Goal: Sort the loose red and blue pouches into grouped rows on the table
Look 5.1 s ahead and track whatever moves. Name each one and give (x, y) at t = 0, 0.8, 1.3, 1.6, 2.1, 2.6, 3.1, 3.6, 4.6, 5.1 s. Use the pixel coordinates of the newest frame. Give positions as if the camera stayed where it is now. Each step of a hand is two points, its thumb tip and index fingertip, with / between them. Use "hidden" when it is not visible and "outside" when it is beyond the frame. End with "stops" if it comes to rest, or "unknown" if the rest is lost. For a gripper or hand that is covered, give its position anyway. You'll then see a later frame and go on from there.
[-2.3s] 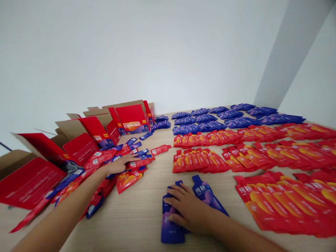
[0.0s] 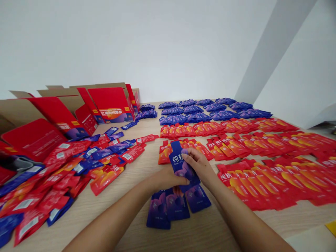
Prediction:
blue pouch: (183, 167) (185, 196) (185, 196) (185, 196) (185, 196) (185, 196) hidden hidden hidden hidden
blue pouch: hidden (126, 144) (146, 126) (178, 143) (180, 145) (185, 159) (184, 189) (182, 191) (187, 194) hidden
blue pouch: hidden hidden hidden hidden hidden hidden hidden (122, 130) (188, 150) (183, 174)
left hand: (190, 184)/(188, 179) (127, 148)/(122, 144) (144, 133)/(145, 134) (184, 155)/(180, 155) (179, 149)/(177, 156) (186, 163)/(183, 175) (123, 149)/(119, 146) (123, 134)/(125, 137) (178, 153)/(172, 165) (150, 144)/(149, 152)
right hand: (183, 153)/(185, 158) (182, 173)/(188, 181) (180, 157)/(180, 160) (187, 150)/(185, 158) (183, 154)/(183, 166) (188, 152)/(185, 145) (175, 176)/(174, 168) (175, 165)/(174, 165) (199, 145)/(181, 148) (178, 159)/(178, 158)

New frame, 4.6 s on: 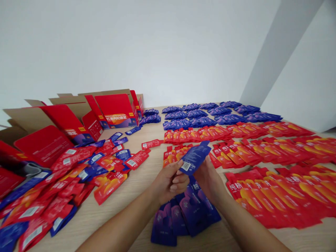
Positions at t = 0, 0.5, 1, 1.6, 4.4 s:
blue pouch: (194, 159) (189, 184) (181, 203) (169, 207) (169, 207)
blue pouch: (123, 155) (123, 155) (127, 151) (130, 134) (190, 203)
left hand: (184, 162)/(177, 175) (155, 151)/(153, 158) (132, 155)/(121, 147) (127, 137)/(128, 138) unknown
right hand: (206, 154)/(187, 156) (183, 167)/(184, 166) (182, 183)/(179, 176) (180, 173)/(176, 174) (190, 172)/(195, 178)

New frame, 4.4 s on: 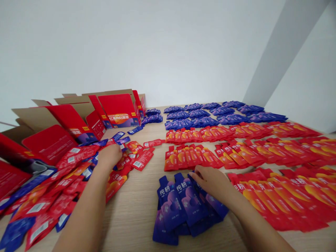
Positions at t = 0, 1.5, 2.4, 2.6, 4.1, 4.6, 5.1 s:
stack of blue pouches: (185, 209) (185, 209) (183, 208) (184, 208) (203, 206) (214, 211) (195, 203)
blue pouch: hidden (185, 157) (190, 194) (190, 196) hidden hidden hidden
right hand: (192, 172)/(196, 178) (192, 162)/(194, 181) (199, 192)/(201, 192) (195, 199)/(197, 180) (211, 206)/(210, 182) (217, 204)/(212, 176) (195, 213)/(202, 185)

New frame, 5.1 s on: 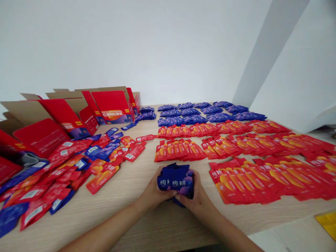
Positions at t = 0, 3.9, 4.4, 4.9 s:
stack of blue pouches: (176, 182) (168, 160) stops
blue pouch: (129, 126) (129, 126) (128, 124) (114, 129)
left hand: (178, 190)/(172, 164) (137, 133)/(131, 128) (137, 125)/(135, 122) (135, 129)/(132, 130)
right hand: (177, 191)/(185, 170) (172, 162)/(169, 163) unknown

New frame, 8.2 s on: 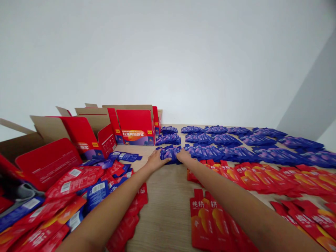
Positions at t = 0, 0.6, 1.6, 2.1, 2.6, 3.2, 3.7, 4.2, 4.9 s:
blue pouch: hidden hidden hidden (131, 157) (134, 165) (149, 186) (153, 171) outside outside
red and orange pouch: hidden hidden hidden (140, 180) (149, 193) (168, 243) (151, 244) hidden hidden
left hand: (168, 158)/(162, 150) (166, 162)/(164, 148) (163, 157)/(159, 150) (143, 161)/(139, 152) (138, 180)/(143, 172) (146, 202)/(148, 201) (156, 179)/(153, 172) (200, 235)/(206, 232) outside
right hand: (176, 152)/(178, 150) (172, 153)/(175, 150) outside/(186, 236) unknown

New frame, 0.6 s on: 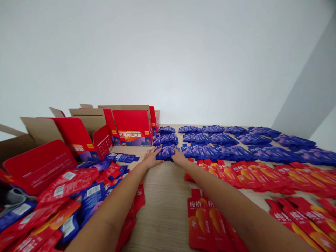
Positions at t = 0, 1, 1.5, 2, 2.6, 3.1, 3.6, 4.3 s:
blue pouch: hidden hidden (128, 158) (130, 166) (146, 188) (150, 172) outside outside
red and orange pouch: hidden hidden (137, 181) (146, 195) (164, 245) (147, 248) hidden hidden
left hand: (164, 162)/(161, 148) (161, 158)/(157, 151) (140, 162)/(136, 153) (135, 181)/(141, 173) (142, 204)/(145, 203) (153, 180)/(150, 172) (197, 236)/(203, 233) outside
right hand: (170, 153)/(172, 150) outside/(183, 238) unknown

